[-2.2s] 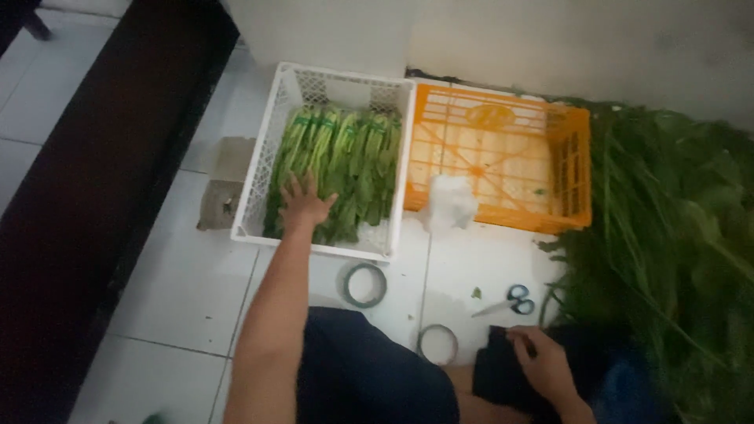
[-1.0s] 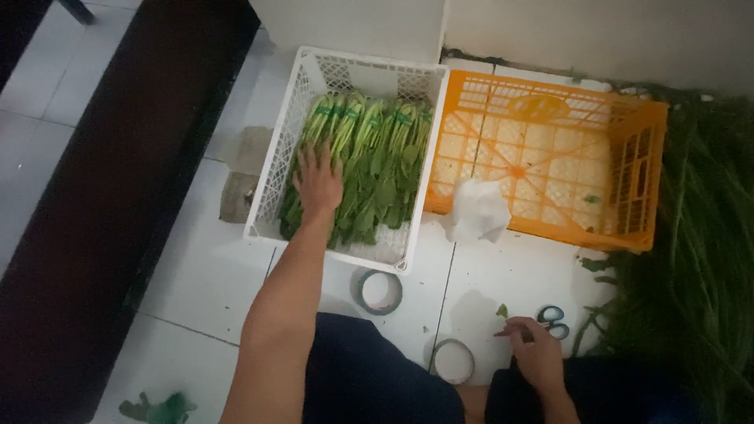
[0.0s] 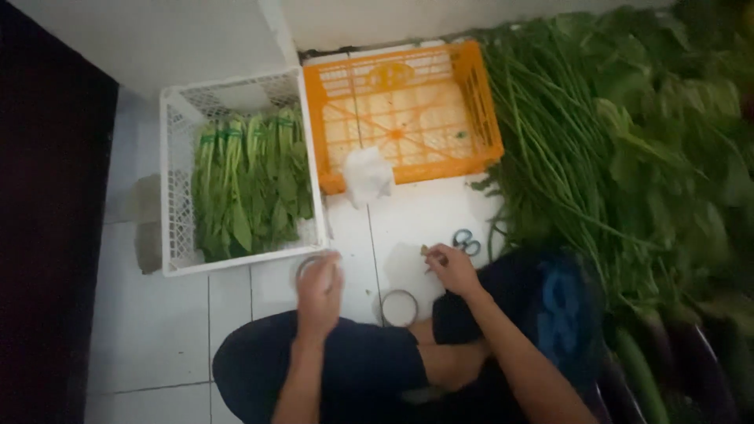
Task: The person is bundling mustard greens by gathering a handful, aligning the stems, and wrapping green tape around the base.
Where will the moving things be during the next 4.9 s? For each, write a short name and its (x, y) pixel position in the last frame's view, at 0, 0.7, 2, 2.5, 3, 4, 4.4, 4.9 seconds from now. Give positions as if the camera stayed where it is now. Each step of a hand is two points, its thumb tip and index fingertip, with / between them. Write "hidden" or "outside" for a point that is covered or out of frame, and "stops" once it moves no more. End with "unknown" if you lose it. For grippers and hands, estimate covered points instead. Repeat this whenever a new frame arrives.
bunch of mustard greens: (630, 159) (630, 159) (630, 159) (621, 160) (636, 130) (515, 264) (445, 359) (442, 281)
left hand: (338, 269)/(338, 253) (293, 363)/(289, 362) (263, 324)/(260, 335) (259, 334)/(254, 343) (260, 332)/(258, 341) (298, 334)/(294, 329) (428, 276)/(418, 225) (411, 282)/(395, 240)
right hand: (430, 260)/(427, 257) (517, 261)/(512, 246) (674, 147)/(683, 146) (621, 142)/(637, 136) (636, 121)/(649, 114) (554, 187)/(507, 169) (461, 278)/(407, 297) (412, 289)/(438, 239)

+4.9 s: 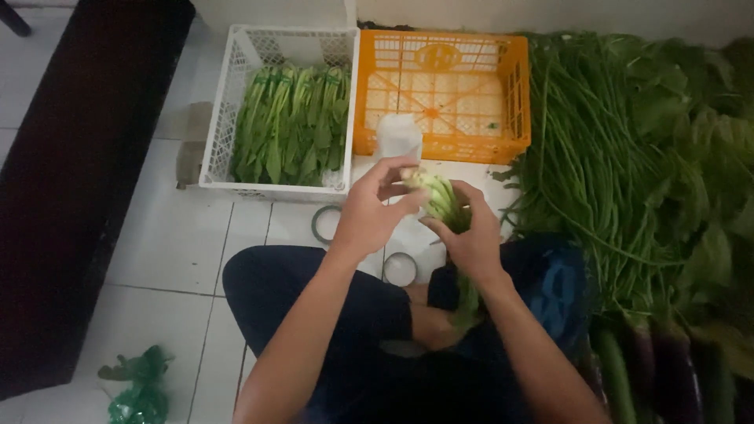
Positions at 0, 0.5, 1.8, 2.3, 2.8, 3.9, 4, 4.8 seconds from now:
bunch of mustard greens: (448, 218) (433, 227) (452, 198) (443, 195) (443, 190) (444, 198) (447, 198) (441, 192)
left hand: (424, 194)/(416, 161) (409, 195)/(411, 169) (377, 232)/(379, 222) (367, 231)/(372, 217) (370, 230)/(376, 220) (370, 234)/(378, 223) (371, 233)/(379, 221) (383, 225)/(382, 221)
right hand: (420, 220)/(452, 180) (437, 203)/(439, 188) (584, 201)/(591, 192) (523, 182)/(529, 172) (411, 206)/(405, 203) (399, 219)/(396, 219) (398, 220)/(395, 219) (439, 195)/(433, 189)

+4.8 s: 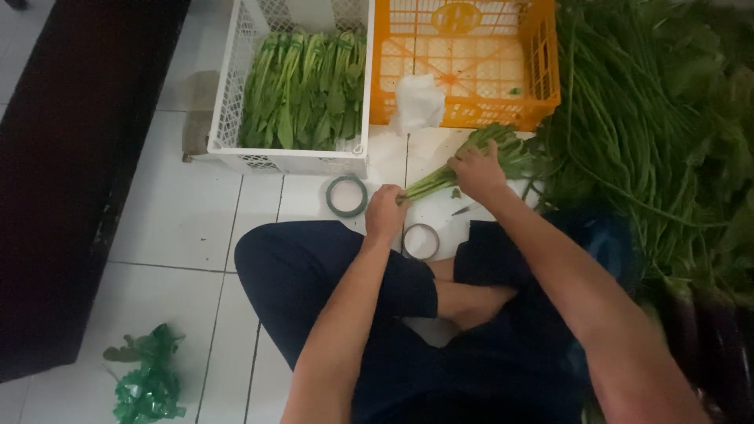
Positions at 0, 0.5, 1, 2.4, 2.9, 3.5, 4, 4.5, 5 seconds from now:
left hand: (405, 200)/(404, 197) (405, 201)/(402, 195) (403, 201)/(402, 195) (404, 200)/(407, 191) (403, 200)/(407, 192) (400, 202)/(401, 184) (394, 228)/(390, 230) (389, 252)/(379, 249) (401, 236)/(408, 225)
right hand: (461, 171)/(455, 164) (482, 160)/(473, 154) (471, 178)/(459, 163) (453, 178)/(433, 154) (451, 195)/(435, 163) (455, 207)/(457, 167) (456, 243)/(460, 239) (446, 254)/(452, 248) (434, 249)/(427, 234)

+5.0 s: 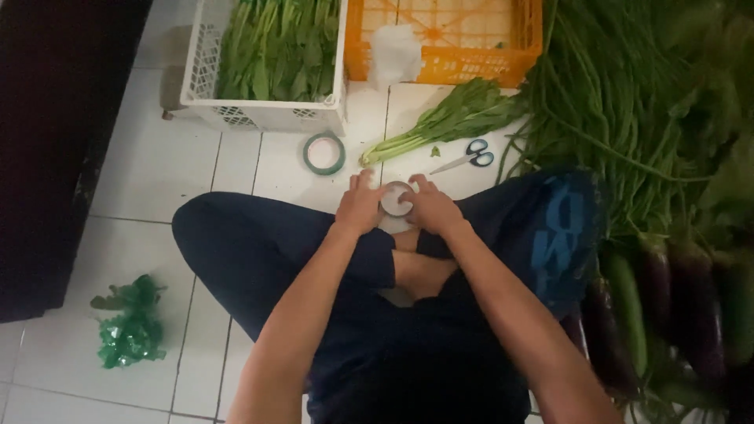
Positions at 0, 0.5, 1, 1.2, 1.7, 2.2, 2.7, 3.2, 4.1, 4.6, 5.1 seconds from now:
thin roll of green tape: (397, 199) (396, 167) (393, 158) (392, 158) (392, 161) (394, 163) (390, 162) (395, 167) (407, 171) (398, 172) (399, 182)
left hand: (377, 203)/(386, 193) (399, 182)/(395, 178) (395, 180)/(396, 173) (398, 180)/(396, 173) (400, 183)/(399, 175) (400, 182)/(399, 176) (397, 177)/(395, 170) (400, 179)/(397, 171) (408, 188)/(407, 182) stops
right hand: (410, 218)/(405, 203) (404, 178)/(410, 150) (401, 174)/(398, 151) (400, 171)/(398, 153) (406, 167)/(406, 160) (406, 162)/(406, 164) (406, 167)/(406, 172) (406, 176)/(415, 162) (426, 160)/(428, 161) stops

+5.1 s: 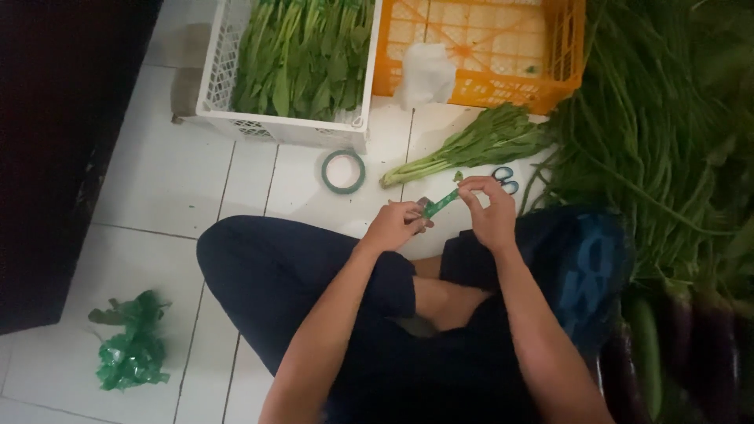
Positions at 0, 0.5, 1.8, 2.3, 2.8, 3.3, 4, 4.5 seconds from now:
thin roll of green tape: (422, 212) (425, 239) (428, 244) (430, 245) (426, 227) (417, 217) stops
blue-handled scissors: (497, 184) (497, 184) (497, 184) (497, 184) (496, 194) (474, 213) (464, 212) (462, 214)
left hand: (427, 222)/(426, 212) (436, 242)/(438, 223) (440, 244)/(442, 230) (446, 245)/(445, 229) (440, 231)/(437, 210) (435, 221)/(421, 200) (431, 224)/(420, 202) (429, 226)/(421, 203)
right hand: (459, 189)/(460, 191) (454, 194)/(457, 195) (453, 190)/(453, 189) (483, 175)/(484, 176) (512, 196)/(515, 186) (489, 222)/(488, 203) (483, 223)/(479, 210) (480, 223)/(476, 210)

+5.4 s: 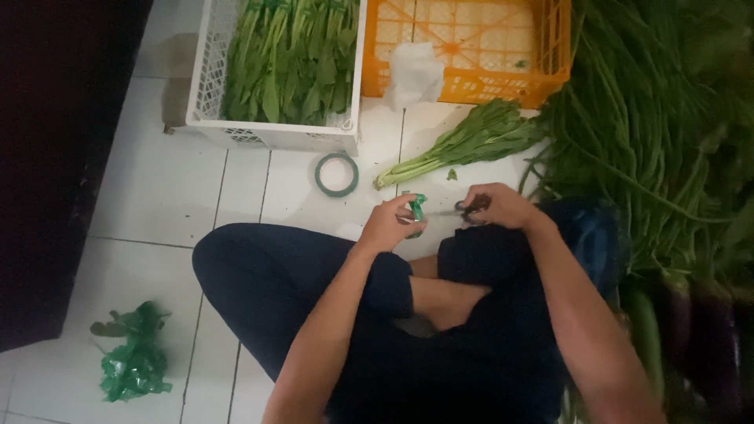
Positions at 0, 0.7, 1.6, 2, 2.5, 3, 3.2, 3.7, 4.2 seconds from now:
thin roll of green tape: (413, 219) (415, 216) (420, 221) (422, 219) (407, 220) (411, 230) (405, 230) (398, 223) (398, 223)
blue-handled scissors: (456, 212) (489, 187) (495, 188) stops
strip of green tape: (417, 205) (421, 208) (425, 212) (429, 210) (439, 201) (435, 189) (461, 189) (448, 175) (446, 160)
left hand: (425, 226)/(417, 197) (423, 231)/(426, 205) (423, 237)/(433, 215) (424, 235)/(433, 215) (415, 229)/(429, 206) (420, 243)/(415, 186) (417, 237)/(410, 190) (393, 187)/(388, 170) (393, 190)/(395, 182)
right hand: (472, 219)/(467, 207) (510, 195)/(508, 198) (427, 202)/(429, 200) (432, 197)/(436, 198) (454, 185)/(457, 184) (450, 184)/(453, 184) (477, 172)/(478, 172) (468, 188)/(465, 177) (456, 209)/(459, 171)

